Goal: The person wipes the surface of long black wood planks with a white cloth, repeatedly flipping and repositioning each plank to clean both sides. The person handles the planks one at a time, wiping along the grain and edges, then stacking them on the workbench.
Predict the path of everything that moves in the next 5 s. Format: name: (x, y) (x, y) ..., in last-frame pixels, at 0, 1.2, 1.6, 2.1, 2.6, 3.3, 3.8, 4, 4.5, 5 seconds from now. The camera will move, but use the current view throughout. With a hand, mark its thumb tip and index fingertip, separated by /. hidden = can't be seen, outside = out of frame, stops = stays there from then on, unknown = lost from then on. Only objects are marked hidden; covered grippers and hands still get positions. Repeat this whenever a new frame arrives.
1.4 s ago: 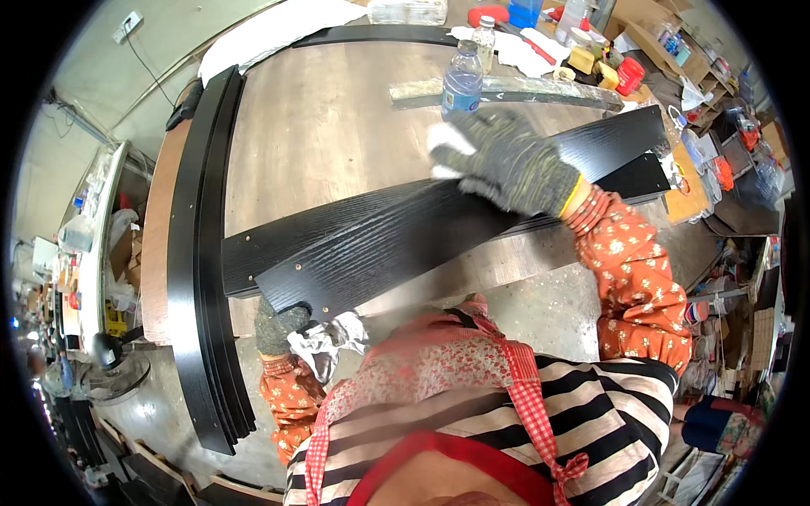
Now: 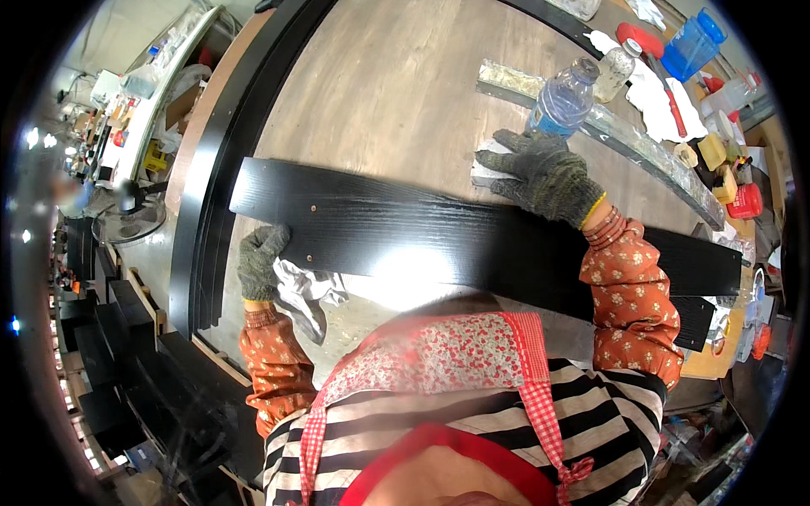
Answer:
long black wood plank: (487, 247) (374, 296) (328, 299) (390, 260) (354, 265) (213, 300) (191, 303) (153, 292) (436, 209) (661, 301)
white cloth: (306, 291) (299, 268) (277, 239) (343, 286) (352, 284) (363, 291) (377, 290) (354, 248) (289, 109) (383, 110)
gray sanding block: (491, 163) (478, 163) (489, 166) (390, 181) (365, 170) (291, 172) (282, 222) (312, 157) (474, 190) (612, 260)
left hand: (286, 231)/(287, 234) (214, 253)/(226, 247) (325, 233)/(310, 209) (290, 235)/(286, 230) (296, 241)/(288, 227) (314, 240)/(312, 232) (333, 251)/(331, 231) (314, 258)/(312, 238) (287, 138)/(281, 111) (526, 254)/(563, 195)
right hand: (491, 193)/(475, 162) (490, 190)/(479, 155) (497, 197)/(486, 158) (403, 212)/(383, 178) (374, 195)/(362, 171) (305, 192)/(285, 167) (306, 239)/(280, 227) (322, 182)/(312, 154) (460, 229)/(471, 182) (586, 275)/(619, 255)

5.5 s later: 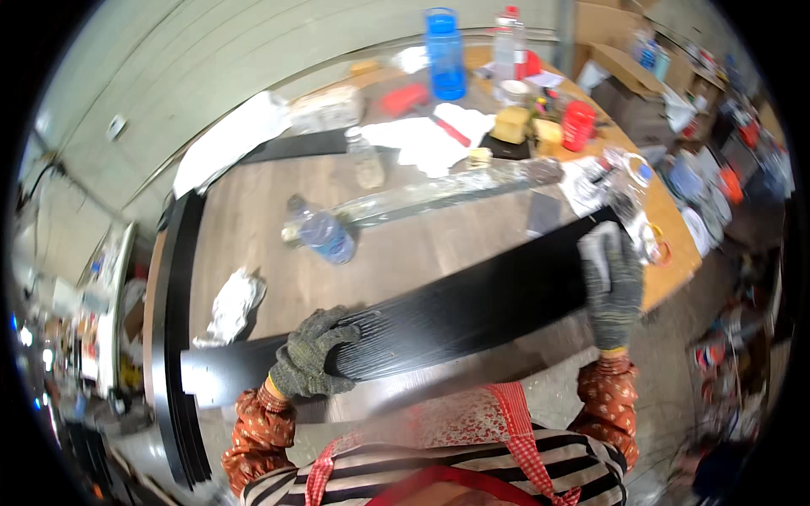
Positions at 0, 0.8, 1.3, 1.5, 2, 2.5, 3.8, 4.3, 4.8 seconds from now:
long black wood plank: (437, 323) (195, 422) (195, 422) (195, 422) (195, 422) (195, 422) (255, 408) (246, 398) (212, 408)
white cloth: (233, 307) (229, 306) (280, 293) (285, 286) (289, 273) (302, 267) (330, 340) (188, 382) (280, 346)
gray sanding block: (600, 247) hidden hidden hidden hidden hidden (537, 224) stops
clear plastic bottle with blue label: (321, 231) (321, 231) (310, 226) (304, 233) hidden hidden (366, 225) stops
left hand: (355, 387)/(359, 333) (230, 328)/(210, 311) (280, 318)/(276, 280) (285, 303)/(278, 276) (261, 251)/(273, 241) (294, 251)/(283, 233) (344, 365)/(320, 336) (211, 371)/(196, 367) (243, 414)/(214, 400)
right hand: (595, 264)/(610, 236) (465, 233)/(451, 175) (315, 257)/(307, 200) (309, 257)/(301, 217) (349, 246)/(318, 221) (345, 249)/(316, 237) (385, 352)/(359, 317) (390, 347)/(366, 296) (303, 364)/(274, 338)

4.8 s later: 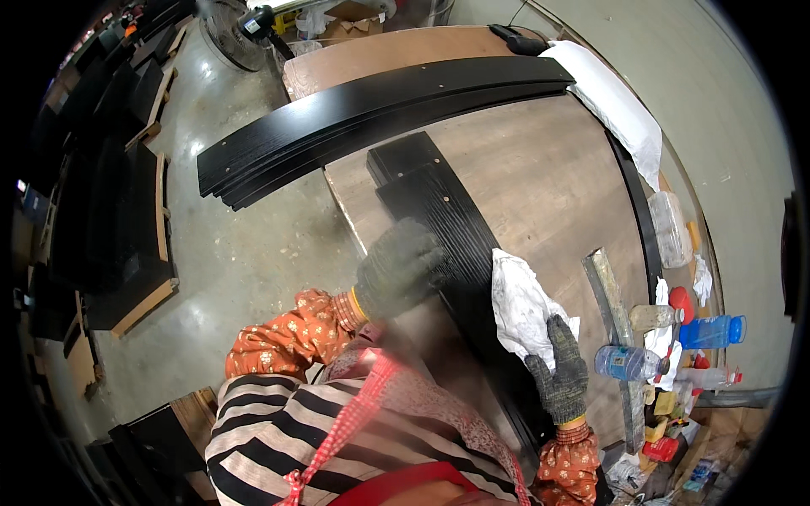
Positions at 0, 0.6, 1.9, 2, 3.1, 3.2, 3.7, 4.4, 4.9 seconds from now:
long black wood plank: (481, 297) (447, 250) (483, 286) (483, 286) (500, 313) (485, 292) (511, 337) (561, 433) (564, 449)
white cloth: (525, 310) (424, 136) (384, 254) (398, 269) (564, 395) (532, 339) (448, 216) (577, 396) (595, 457)
left hand: (438, 289)/(449, 254) (453, 287)/(464, 272) (369, 338)/(388, 325) (360, 334)/(378, 320) (458, 206)/(472, 197) (459, 208)/(474, 205) (441, 202)/(472, 196) (501, 403)/(565, 383) (495, 391)/(545, 390)
right hand: (530, 355)/(549, 321) (442, 149)/(456, 133) (390, 289)/(378, 265) (404, 314)/(391, 287) (530, 427)/(553, 414) (496, 381)/(516, 363) (402, 266)/(423, 240) (554, 423)/(575, 415) (567, 471)/(578, 468)

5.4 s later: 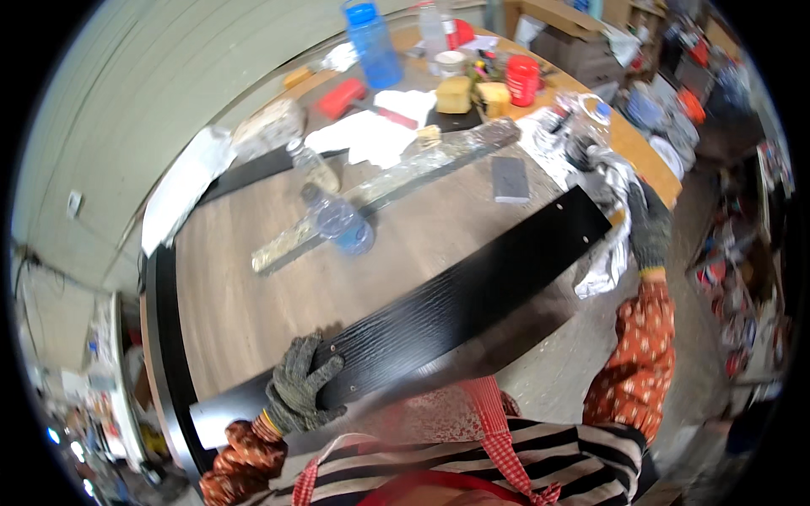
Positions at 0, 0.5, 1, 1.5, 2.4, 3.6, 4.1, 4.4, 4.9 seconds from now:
long black wood plank: (430, 323) (305, 383) (240, 411) (232, 404) (413, 342) (453, 307) (432, 322) (408, 332) (349, 364)
white cloth: (614, 228) (432, 280) (244, 398) (187, 424) (545, 212) (595, 178) (386, 306) (470, 215) (346, 337)
left hand: (342, 409)/(339, 359) (355, 397)/(336, 371) (277, 416)/(264, 404) (291, 423)/(281, 411) (362, 403)/(337, 360) (360, 399)/(340, 333) (363, 395)/(335, 327) (371, 396)/(330, 330) (455, 344)/(427, 301)
right hand: (629, 194)/(632, 183) (487, 277)/(472, 239) (285, 378)/(258, 359) (216, 445)/(208, 439) (569, 212)/(570, 198) (601, 211)/(605, 189) (394, 323)/(380, 294) (494, 235)/(492, 218) (457, 303)/(444, 242)

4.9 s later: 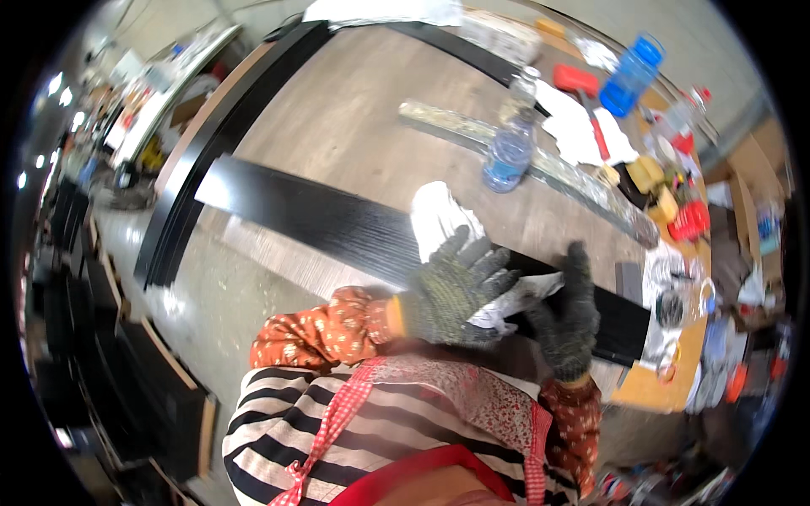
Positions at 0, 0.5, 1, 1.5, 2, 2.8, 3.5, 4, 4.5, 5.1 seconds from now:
long black wood plank: (424, 253) (423, 261) (357, 229) (419, 252) (500, 282) (558, 307) (581, 317) (548, 307) (465, 275) (335, 220)
white cloth: (449, 234) (244, 187) (227, 161) (376, 200) (369, 153) (369, 162) stops
gray sanding block: (658, 344) (658, 344) (658, 344) (658, 344) (658, 344) (658, 331) (655, 370) (661, 342) (596, 285) (409, 213)
left hand: (493, 321)/(513, 273) (292, 178)/(268, 178) (254, 162)/(239, 155) (414, 255)/(419, 202) (376, 163)/(366, 126) (508, 341)/(556, 284) (510, 342)/(556, 286) (521, 342)/(563, 288) (493, 322)/(506, 260) (320, 246)/(304, 208)
right hand: (535, 299)/(570, 254) (547, 289)/(563, 261) (563, 294)/(577, 268) (549, 291)/(567, 265) (580, 320)/(595, 307) (654, 341)/(656, 323) (628, 382)/(653, 354) (646, 350)/(661, 322) (589, 308)/(597, 272) (422, 241)/(425, 194)

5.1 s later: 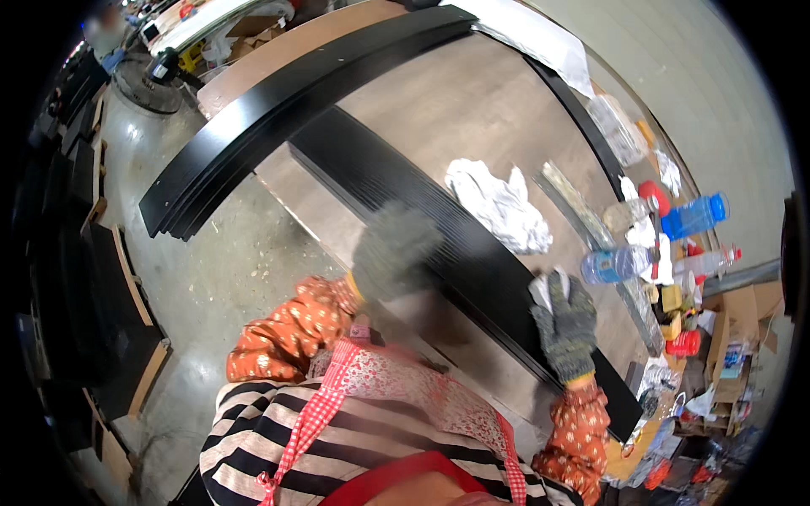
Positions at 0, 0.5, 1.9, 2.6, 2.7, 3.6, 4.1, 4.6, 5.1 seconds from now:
long black wood plank: (462, 259) (405, 208) (414, 213) (415, 197) (421, 205) (490, 284) (543, 330) (573, 363) (591, 381)
gray sanding block: (548, 290) (343, 104) (293, 140) (350, 203) (319, 159) (417, 256) (551, 357) (605, 411) (631, 443)
left hand: (432, 278)/(441, 236) (426, 280)/(455, 259) (429, 288)/(441, 259) (354, 140)/(372, 123) (353, 139)/(373, 127) (338, 124)/(358, 117) (472, 306)/(525, 264) (489, 336)/(551, 311) (475, 323)/(543, 308)
right hand: (536, 311)/(556, 273) (346, 127)/(352, 100) (308, 166)/(300, 144) (362, 236)/(360, 203) (328, 199)/(327, 173) (407, 304)/(417, 270) (524, 376)/(545, 359) (578, 419)/(595, 403) (615, 442)/(634, 438)

